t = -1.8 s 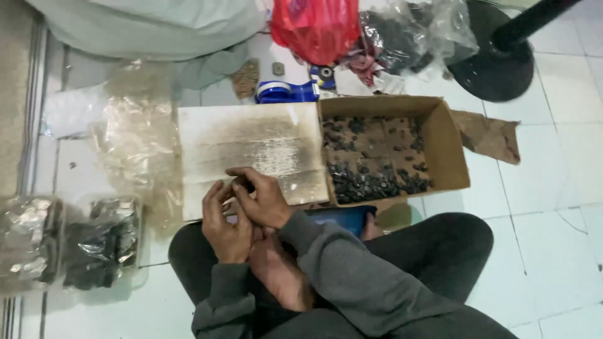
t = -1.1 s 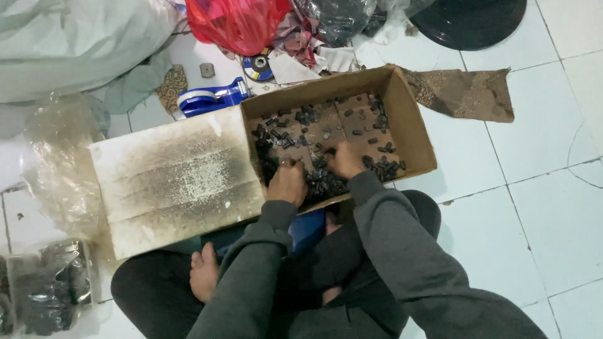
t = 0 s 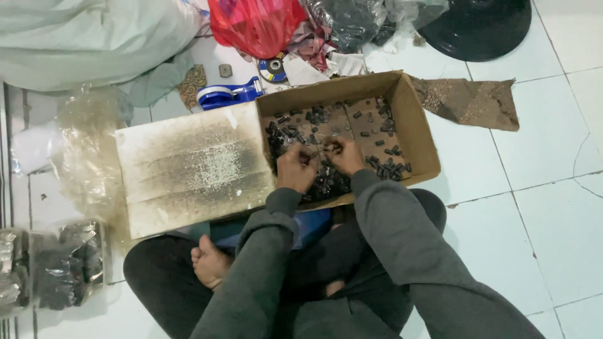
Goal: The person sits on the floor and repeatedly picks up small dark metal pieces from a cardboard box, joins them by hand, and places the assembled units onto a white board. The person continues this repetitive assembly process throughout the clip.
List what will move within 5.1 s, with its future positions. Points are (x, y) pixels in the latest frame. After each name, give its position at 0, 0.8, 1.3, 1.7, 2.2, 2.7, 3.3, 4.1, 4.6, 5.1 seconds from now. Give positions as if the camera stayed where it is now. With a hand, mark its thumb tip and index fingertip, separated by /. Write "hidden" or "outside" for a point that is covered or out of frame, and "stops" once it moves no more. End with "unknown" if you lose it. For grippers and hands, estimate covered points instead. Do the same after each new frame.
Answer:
small dark metal piece: (329, 147) (239, 171) (233, 174) (241, 177) (241, 175) (239, 173) (173, 163) (165, 141) (176, 144) (178, 148)
left hand: (312, 158)/(309, 155) (231, 177)/(231, 172) (231, 177)/(230, 171) (239, 178)/(238, 173) (236, 178)/(234, 172) (236, 177)/(234, 171) (176, 173)/(172, 167) (172, 150)/(155, 142) (176, 154)/(162, 143) (176, 157)/(159, 143)
right hand: (329, 152)/(330, 143) (243, 168)/(247, 164) (238, 174)/(237, 171) (246, 177)/(242, 173) (244, 176)/(246, 174) (241, 178)/(242, 174) (181, 167)/(178, 162) (177, 149)/(165, 124) (186, 149)/(177, 129) (187, 146)/(182, 140)

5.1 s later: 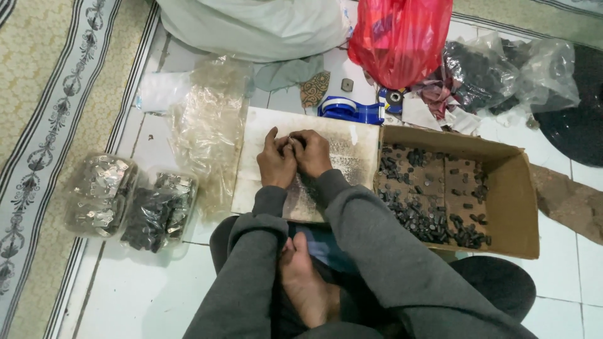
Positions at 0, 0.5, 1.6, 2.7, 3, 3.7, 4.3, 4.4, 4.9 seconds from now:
small dark metal piece: hidden hidden hidden hidden hidden hidden hidden (411, 192) (423, 180)
left hand: (286, 148)/(275, 130) (282, 153)/(273, 128) (287, 151)/(270, 126) (289, 150)/(269, 125) (312, 162)/(305, 144) (399, 202)/(396, 197) (405, 216)/(401, 213) (402, 213)/(399, 212) (421, 193)/(417, 179)
right hand: (293, 140)/(291, 133) (291, 144)/(290, 136) (292, 144)/(291, 133) (291, 149)/(307, 120) (401, 150)/(399, 138) (403, 202)/(405, 197) (413, 192)/(408, 188) (416, 195)/(411, 191) (419, 182)/(424, 178)

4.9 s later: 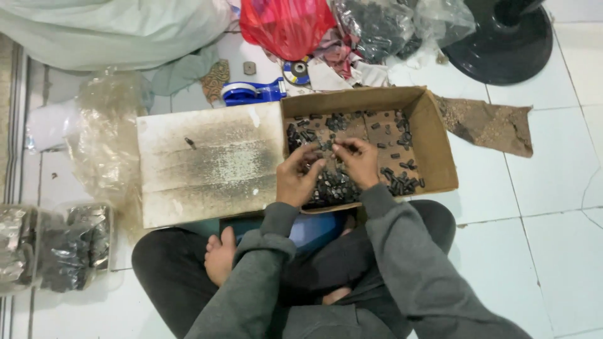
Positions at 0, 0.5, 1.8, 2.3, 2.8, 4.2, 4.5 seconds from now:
small dark metal piece: (334, 144) (280, 166) (259, 167) (218, 153) (201, 141) stops
left hand: (321, 158)/(315, 145) (274, 166)/(271, 161) (256, 170)/(253, 166) (208, 171)/(198, 162) (208, 167)/(191, 157) (257, 183)/(254, 170) (315, 186)/(320, 176)
right hand: (330, 147)/(334, 142) (285, 167)/(289, 161) (260, 170)/(259, 162) (216, 158)/(218, 150) (203, 141)/(198, 126) (304, 128)/(303, 119) (353, 168)/(350, 164)

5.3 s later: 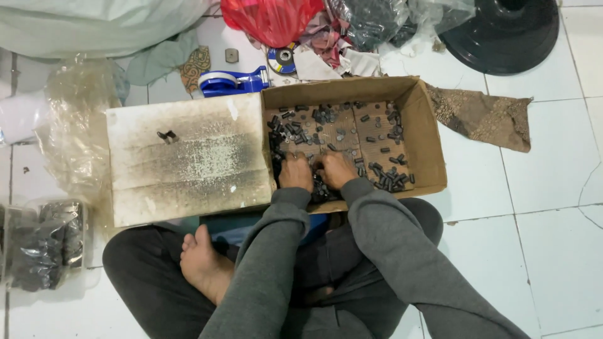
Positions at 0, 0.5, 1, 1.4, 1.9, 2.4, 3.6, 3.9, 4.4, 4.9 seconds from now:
small dark metal piece: hidden (323, 152) (320, 156) (310, 149) (258, 159) (245, 167) (250, 169) (249, 169) (248, 165) (219, 162)
left hand: (302, 165)/(301, 162) (319, 184)/(314, 171) (304, 147)/(309, 143) (273, 150)/(273, 149) (242, 165)/(239, 162) (238, 169)/(236, 165) (243, 172)/(237, 166) (243, 170)/(238, 165) (240, 169)/(236, 166) (212, 165)/(205, 165)
right hand: (319, 171)/(319, 166) (323, 150)/(322, 151) (320, 160)/(322, 155) (308, 153)/(310, 148) (258, 162)/(261, 154) (246, 169)/(248, 162) (253, 168)/(252, 173) (248, 168)/(248, 171) (247, 162)/(249, 163) (216, 160)/(217, 159)

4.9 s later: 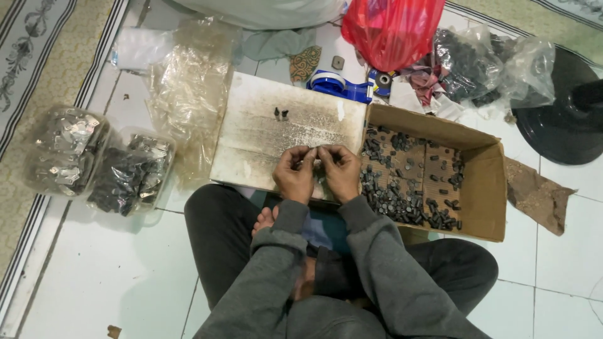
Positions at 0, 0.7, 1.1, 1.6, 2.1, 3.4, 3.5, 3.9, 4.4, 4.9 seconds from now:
small dark metal piece: (317, 150) (294, 117) stops
left hand: (313, 150)/(306, 148) (290, 139)/(283, 126) (288, 136)/(280, 121) (292, 135)/(283, 123) (293, 133)/(283, 121) (375, 187)/(378, 183) (375, 189)/(374, 192) (379, 184)/(376, 182) (385, 165)/(384, 162) (387, 158)/(384, 156)
right hand: (320, 148)/(320, 147) (300, 119)/(302, 103) (299, 119)/(297, 99) (300, 121)/(296, 102) (300, 119)/(299, 95) (395, 187)/(393, 182) (387, 187)/(384, 183) (382, 195)/(382, 188) (388, 193)/(387, 189) (378, 177)/(378, 170)

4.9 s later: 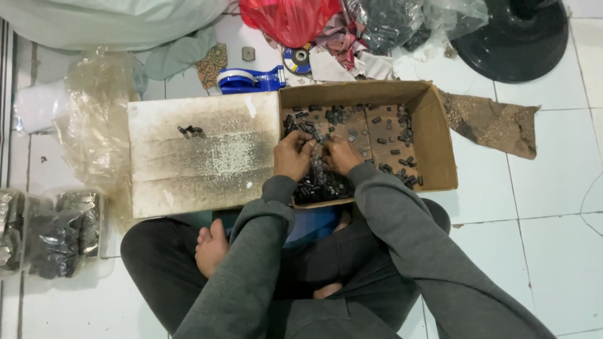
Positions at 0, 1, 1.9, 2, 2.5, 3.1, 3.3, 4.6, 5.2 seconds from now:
small dark metal piece: (322, 142) (269, 156) (265, 158) (263, 159) (228, 143) (218, 132) (219, 131) (209, 133) (209, 133)
left hand: (311, 140)/(310, 137) (262, 161)/(260, 157) (258, 164)/(256, 158) (257, 164)/(255, 158) (224, 155)/(219, 149) (214, 151)/(204, 146) (216, 150)/(205, 146) (316, 179)/(314, 181) (313, 170)/(313, 173)
right hand: (325, 156)/(324, 149) (273, 156)/(275, 152) (266, 162)/(264, 153) (262, 165)/(262, 153) (227, 147)/(227, 142) (221, 134)/(214, 110) (222, 136)/(214, 115) (327, 165)/(323, 156) (329, 157)/(334, 157)

